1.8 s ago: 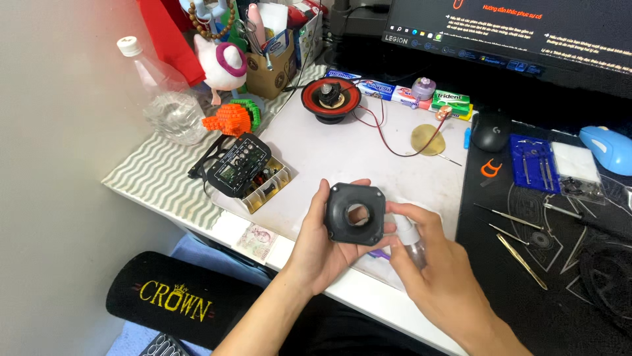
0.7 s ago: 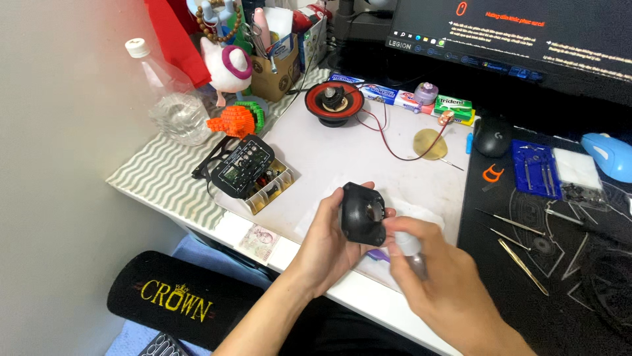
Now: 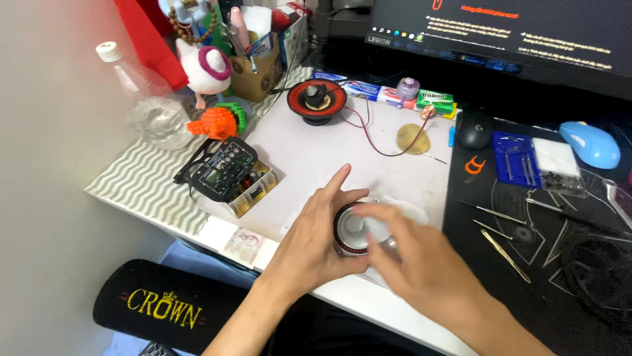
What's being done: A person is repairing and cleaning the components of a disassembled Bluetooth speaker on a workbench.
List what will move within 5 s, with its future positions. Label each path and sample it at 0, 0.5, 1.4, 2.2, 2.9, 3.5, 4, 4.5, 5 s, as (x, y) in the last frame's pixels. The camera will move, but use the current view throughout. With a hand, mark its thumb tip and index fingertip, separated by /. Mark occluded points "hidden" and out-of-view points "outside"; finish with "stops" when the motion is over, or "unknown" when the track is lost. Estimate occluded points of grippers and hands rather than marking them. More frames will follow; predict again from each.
black and silver speaker horn: (355, 227) (343, 210) (316, 201) (309, 200) (318, 204) (311, 203) stops
small clear spray bottle: (385, 237) (428, 137) (408, 158) stops
purple toothbrush: (364, 254) (364, 254) (406, 261) (424, 297) (443, 211) (515, 216) (480, 219) (478, 218) (483, 204)
left hand: (365, 258)/(347, 167) (362, 237)/(335, 164) (300, 188)/(318, 168) (284, 190)/(313, 165) (284, 176)/(332, 176) (279, 175)/(325, 177) stops
right hand: (369, 246)/(358, 213) (412, 146)/(432, 106) (413, 276)/(411, 269) (436, 311)/(424, 303) (446, 229)/(439, 231) (487, 227)/(484, 228) (454, 231)/(448, 233) (456, 231)/(448, 231) (460, 217)/(452, 218)

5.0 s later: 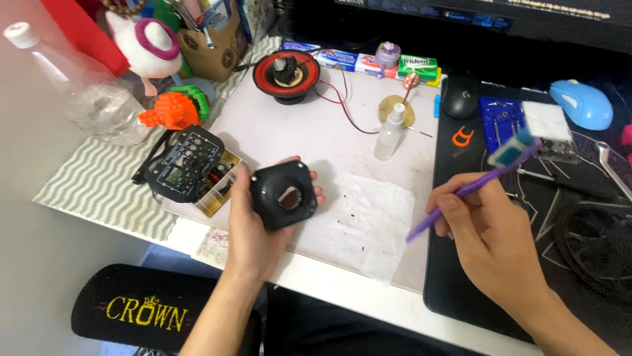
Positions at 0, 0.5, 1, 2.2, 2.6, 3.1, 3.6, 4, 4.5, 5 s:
black and silver speaker horn: (283, 195) (330, 214) (333, 231) (321, 212) (325, 203) (334, 200) (332, 196) (323, 186) (336, 184) (344, 200)
purple toothbrush: (472, 188) (385, 208) (370, 217) (381, 207) (390, 213) (394, 200) (392, 202) (387, 232) (372, 236) (362, 220)
left hand: (241, 168)/(297, 162) (292, 173)/(357, 181) (304, 180)/(367, 207) (296, 168)/(353, 190) (292, 161)/(352, 177) (295, 176)/(343, 171) (283, 168)/(345, 159) (274, 159)/(336, 150) (296, 168)/(334, 138) (283, 187)/(338, 159)
right hand: (446, 197)/(438, 199) (389, 218)/(389, 218) (374, 222)/(389, 236) (386, 214)/(422, 232) (400, 221)/(418, 232) (401, 209)/(419, 228) (399, 216)/(410, 223) (394, 243)/(407, 260) (378, 250)/(390, 255) (370, 230)/(381, 241)

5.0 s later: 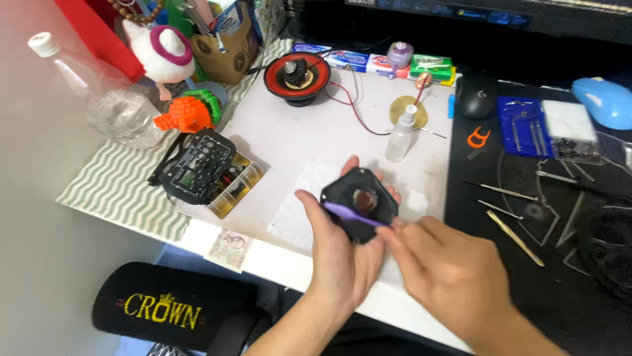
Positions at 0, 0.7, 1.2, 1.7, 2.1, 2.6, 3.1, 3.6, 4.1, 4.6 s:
black and silver speaker horn: (359, 204) (346, 206) (346, 209) (316, 154) (301, 170) (323, 210) (334, 218) (343, 207) (350, 204) (351, 207)
purple toothbrush: (377, 224) (418, 237) (423, 236) (372, 249) (380, 232) (396, 218) (387, 215) (382, 224) (396, 201) (387, 213)
left hand: (298, 191)/(354, 162) (292, 182)/(353, 160) (298, 188)/(365, 167) (289, 156)/(318, 110) (267, 161)/(308, 125) (351, 244)/(291, 145) (344, 255)/(338, 159) (367, 224)/(335, 174) (359, 231)/(344, 166) (359, 239)/(351, 164)
right hand: (386, 235)/(397, 246) (427, 247)/(451, 264) (436, 248)/(459, 260) (358, 271)/(367, 253) (400, 249)/(379, 221) (405, 231)/(416, 235) (403, 232)/(407, 221) (386, 235)/(404, 254) (428, 226)/(408, 203) (426, 255)/(400, 213)

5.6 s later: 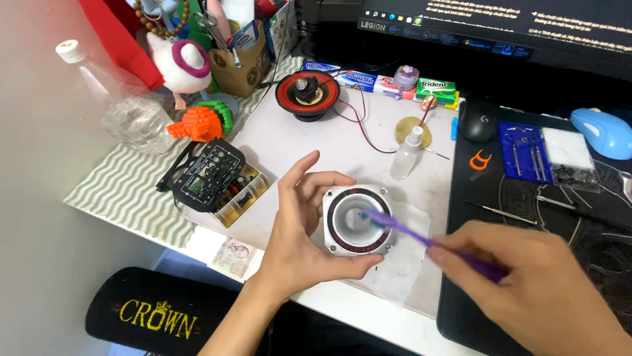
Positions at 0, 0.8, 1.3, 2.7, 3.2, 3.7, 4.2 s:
black and silver speaker horn: (357, 220) (369, 234) (359, 233) (341, 216) (357, 234) (356, 238) (351, 232)
purple toothbrush: (431, 243) (386, 240) (388, 258) (418, 247) (398, 220) (387, 231) (415, 214)
left hand: (377, 263)/(318, 156) (381, 272)/(343, 170) (372, 273)/(339, 171) (360, 262)/(308, 175) (370, 280)/(334, 184) (368, 279)/(340, 189) (365, 276)/(333, 188)
right hand: (432, 262)/(432, 264) (402, 259)/(388, 243) (392, 267)/(417, 281) (432, 261)/(424, 259) (410, 228)/(425, 245) (398, 244)/(400, 236) (427, 223)/(429, 217)

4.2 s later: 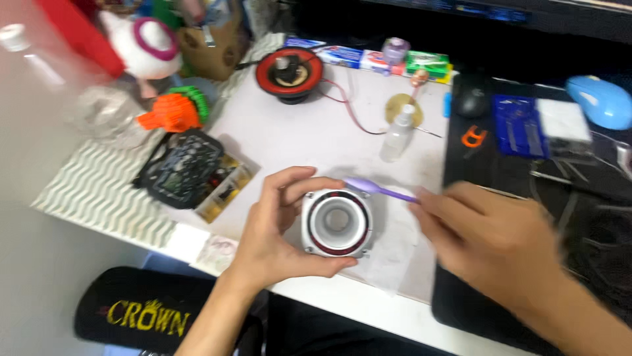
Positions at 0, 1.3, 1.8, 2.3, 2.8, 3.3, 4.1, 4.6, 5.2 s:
black and silver speaker horn: (337, 222) (353, 205) (350, 210) (360, 214) (350, 245) (342, 220) (344, 212) (336, 215) (349, 245)
purple toothbrush: (405, 198) (419, 210) stops
white wiping tissue: hidden outside outside (625, 195) (349, 235) (360, 208) (351, 212) (342, 213) (356, 192)
left hand: (353, 268)/(314, 175) (366, 239)/(349, 169) (366, 248)/(348, 173) (375, 257)/(350, 167) (374, 296)/(329, 155) (351, 231)/(335, 173) (353, 244)/(333, 165) (348, 220)/(318, 202) (368, 280)/(297, 144)
right hand: (417, 206)/(420, 200) outside outside unknown

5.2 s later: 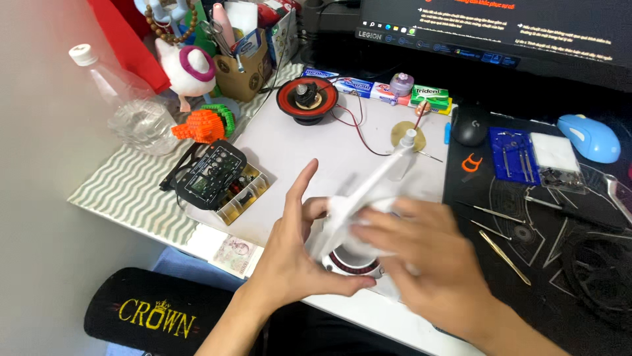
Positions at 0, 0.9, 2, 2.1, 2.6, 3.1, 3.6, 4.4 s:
black and silver speaker horn: (352, 251) (333, 246) (337, 217) (334, 222) (330, 212) (338, 215) (339, 236) (359, 226)
white wiping tissue: (360, 206) (354, 220) (346, 234) (346, 231) (358, 206) (370, 217) (368, 204) (392, 238)
left hand: (367, 283)/(311, 161) (349, 270)/(306, 154) (322, 210)/(368, 197) (318, 207)/(366, 197) (322, 226)/(319, 174) (317, 218)/(341, 176) (316, 205)/(366, 215) (371, 251)/(379, 198)
right hand: (383, 250)/(367, 224) (358, 264)/(332, 251) (333, 289)/(333, 250) (335, 278)/(337, 249) (346, 249)/(346, 223) (394, 222)/(381, 206) (387, 228)/(352, 212) (363, 259)/(367, 213)

